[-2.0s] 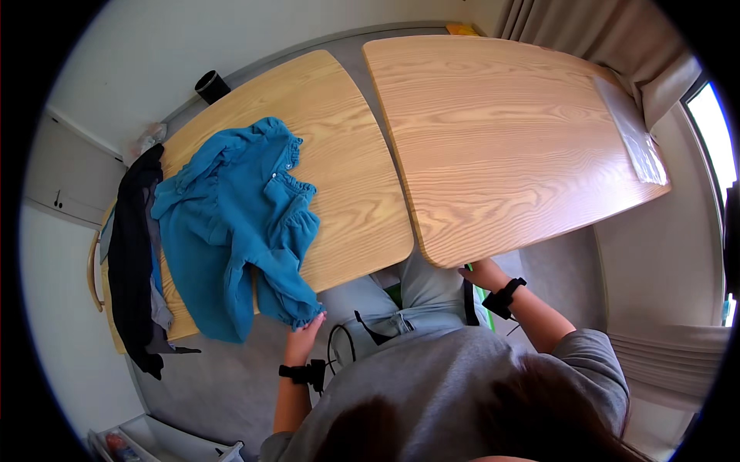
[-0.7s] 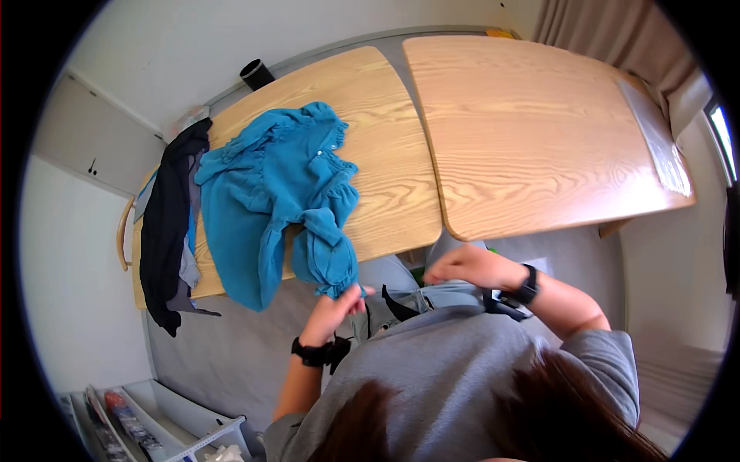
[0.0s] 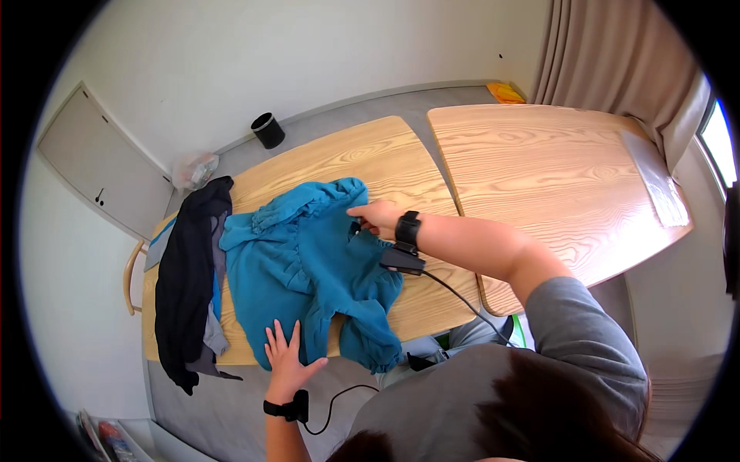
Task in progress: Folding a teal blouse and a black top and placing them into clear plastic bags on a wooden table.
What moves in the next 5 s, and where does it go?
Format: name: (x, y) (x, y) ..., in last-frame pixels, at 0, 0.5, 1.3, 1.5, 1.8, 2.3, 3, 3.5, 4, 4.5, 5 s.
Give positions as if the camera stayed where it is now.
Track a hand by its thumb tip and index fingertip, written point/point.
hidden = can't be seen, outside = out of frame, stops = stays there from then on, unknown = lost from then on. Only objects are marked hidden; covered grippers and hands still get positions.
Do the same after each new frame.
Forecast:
teal blouse: (306, 263) (416, 216) (459, 212) (466, 222) (459, 223) (463, 223) (474, 230) (469, 231) (462, 228) stops
left hand: (326, 364)/(296, 326) (400, 326)/(387, 277) (420, 329)/(416, 276) (415, 330)/(414, 280) (403, 333)/(407, 289) (401, 360)/(409, 313) (395, 337)/(403, 318) (389, 342)/(397, 331) (385, 289)/(368, 304) (384, 301)/(368, 296) (400, 326)/(400, 303)
right hand: (347, 210)/(357, 218) (499, 105)/(493, 101) (556, 252)/(546, 235) (552, 280)/(548, 262) (527, 193)/(536, 205) (539, 167)/(537, 157) (599, 277)/(593, 284) (506, 287)/(496, 277) (499, 267)/(502, 261) (488, 266)/(500, 260) (484, 265)/(497, 259)

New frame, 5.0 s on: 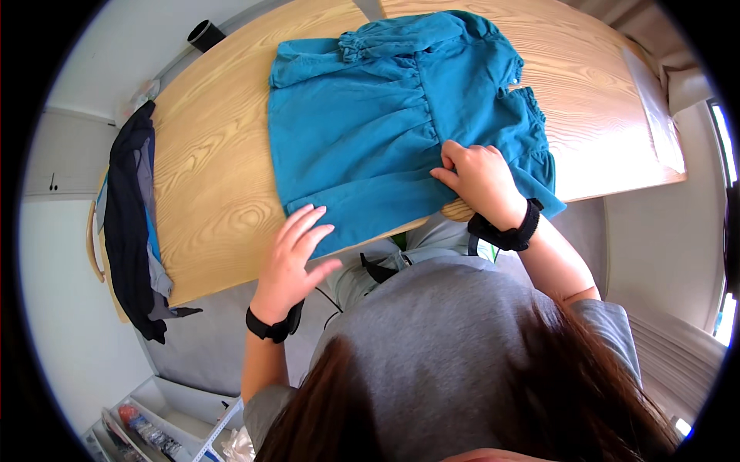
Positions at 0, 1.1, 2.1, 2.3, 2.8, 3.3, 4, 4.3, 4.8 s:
teal blouse: (407, 125) (401, 103) (410, 116) (410, 112) (411, 103) (411, 112) (421, 111) (431, 104) (453, 104)
left hand: (326, 252)/(320, 226) (286, 208)/(287, 195) (289, 153)/(279, 150) (289, 152)/(276, 149) (291, 151)/(281, 154) (283, 161)/(270, 164) (375, 32)/(364, 6) (449, 27)/(449, 3) outside
right hand: (436, 171)/(454, 165) (449, 148)/(444, 144) (523, 227)/(520, 210) (518, 234)/(510, 219) (540, 86)/(546, 82) (537, 125)/(542, 124) (545, 131)/(551, 107) (549, 158)/(554, 139) (538, 161)/(545, 148)

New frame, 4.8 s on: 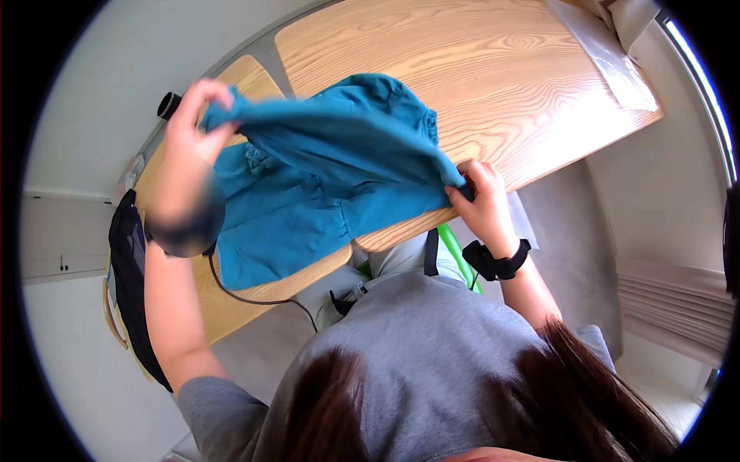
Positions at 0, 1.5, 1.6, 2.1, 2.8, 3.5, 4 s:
teal blouse: (335, 179) (291, 192) (291, 192) (321, 181) (325, 172) (312, 173) (308, 164)
left hand: (228, 119)/(225, 108) (244, 257)/(246, 244) (207, 240)/(205, 225) (228, 190)/(224, 174) (213, 156)/(211, 158) (205, 161)/(198, 149) (210, 149)/(207, 132)
right hand: (455, 191)/(459, 175) (393, 233)/(353, 199) (381, 191)/(332, 158) (310, 56)/(316, 55) (381, 73)/(396, 65) (294, 126)/(294, 107) (303, 113)/(290, 101)

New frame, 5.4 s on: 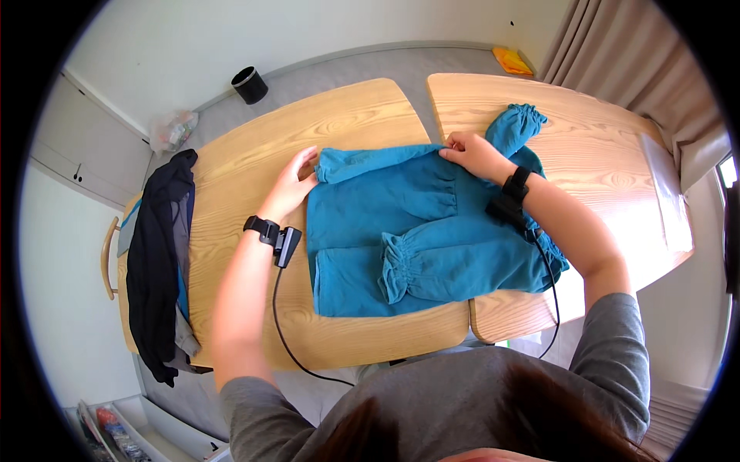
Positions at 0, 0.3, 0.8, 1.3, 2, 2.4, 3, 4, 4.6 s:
teal blouse: (430, 222) (432, 217) (432, 216) (431, 214) (436, 220) (435, 219) (434, 223) (437, 233) (448, 235)
left hand: (324, 175)/(317, 147) (329, 136)/(319, 145) (330, 129)/(334, 138) (334, 133)/(331, 119) (330, 150)/(326, 142) (316, 174)/(327, 168) (336, 174)/(344, 159) (334, 245)/(359, 236) (331, 245)/(357, 234)
right hand: (441, 154)/(450, 153) (440, 153)/(450, 157) (440, 157)/(448, 160) (450, 165)/(454, 157) (462, 157)/(462, 146) (458, 176)/(449, 166) (455, 178)/(460, 163) (483, 153)/(481, 135) (525, 135)/(541, 99)

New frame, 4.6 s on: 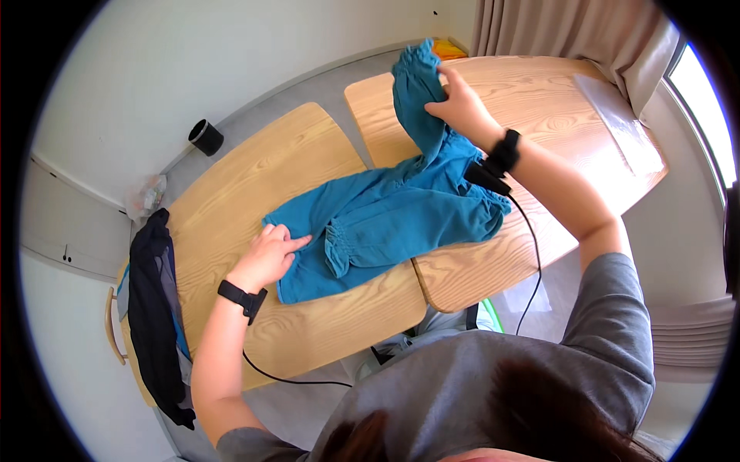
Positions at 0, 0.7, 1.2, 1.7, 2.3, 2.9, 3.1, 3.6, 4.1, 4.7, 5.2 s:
teal blouse: (387, 219) (393, 224) (397, 221) (396, 214) (390, 223) (388, 265) (388, 261) (369, 292) (424, 223) (421, 235) (415, 237)
left hand: (290, 256)/(310, 241) (419, 304)/(408, 244) (357, 293)/(386, 254) (329, 203)/(312, 178) (344, 221)/(331, 211) (281, 308)/(286, 307) (297, 295)/(297, 305) (297, 339)/(307, 308) (400, 159)/(420, 164) (438, 269)/(435, 226) (440, 279)/(443, 235)
right hand: (430, 107)/(438, 70) (474, 164)/(458, 131) (482, 173)/(471, 163) (465, 159)/(477, 166) (382, 231)/(375, 197) (369, 293)/(367, 257) (370, 295)/(366, 259) (366, 320)/(353, 290) (418, 240)/(391, 244) (432, 241)/(409, 243) (452, 255)/(454, 223)

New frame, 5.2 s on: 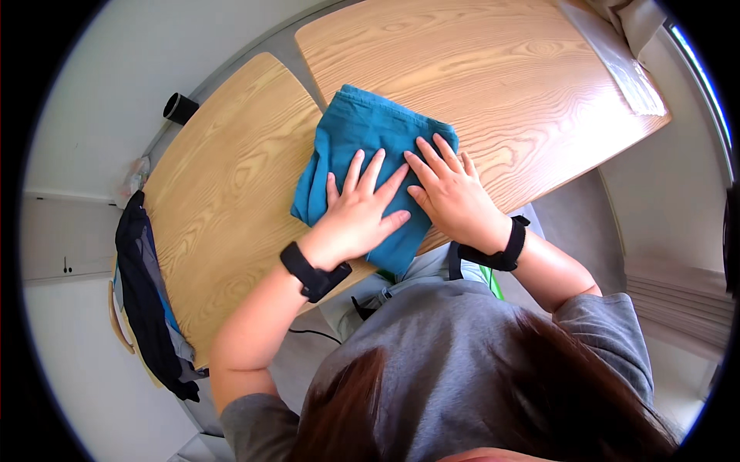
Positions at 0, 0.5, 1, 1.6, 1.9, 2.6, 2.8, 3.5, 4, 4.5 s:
teal blouse: (372, 173) (374, 174) (377, 114) (383, 160) (387, 162) (397, 161) stops
clear plastic bag: (613, 58) (613, 58) (613, 58) (613, 58) (613, 58) (613, 58) (615, 58) (614, 57) (353, 16) (207, 172)
left hand: (403, 218)/(402, 168) (337, 157)/(339, 163) (349, 197)/(353, 160) (370, 216)/(378, 149) (380, 219)/(399, 193) (379, 239)/(396, 189) (382, 243)/(393, 192) (391, 236)/(406, 182) (402, 222)/(414, 173) (419, 230)/(419, 183)
right hand: (414, 191)/(414, 154) (412, 193)/(414, 151) (422, 158)/(407, 110) (433, 186)/(417, 138) (450, 194)/(426, 166) (608, 88)/(615, 78) (616, 93)/(619, 89) (594, 61)/(598, 61) (288, 81)/(292, 82) (232, 252)/(235, 251)

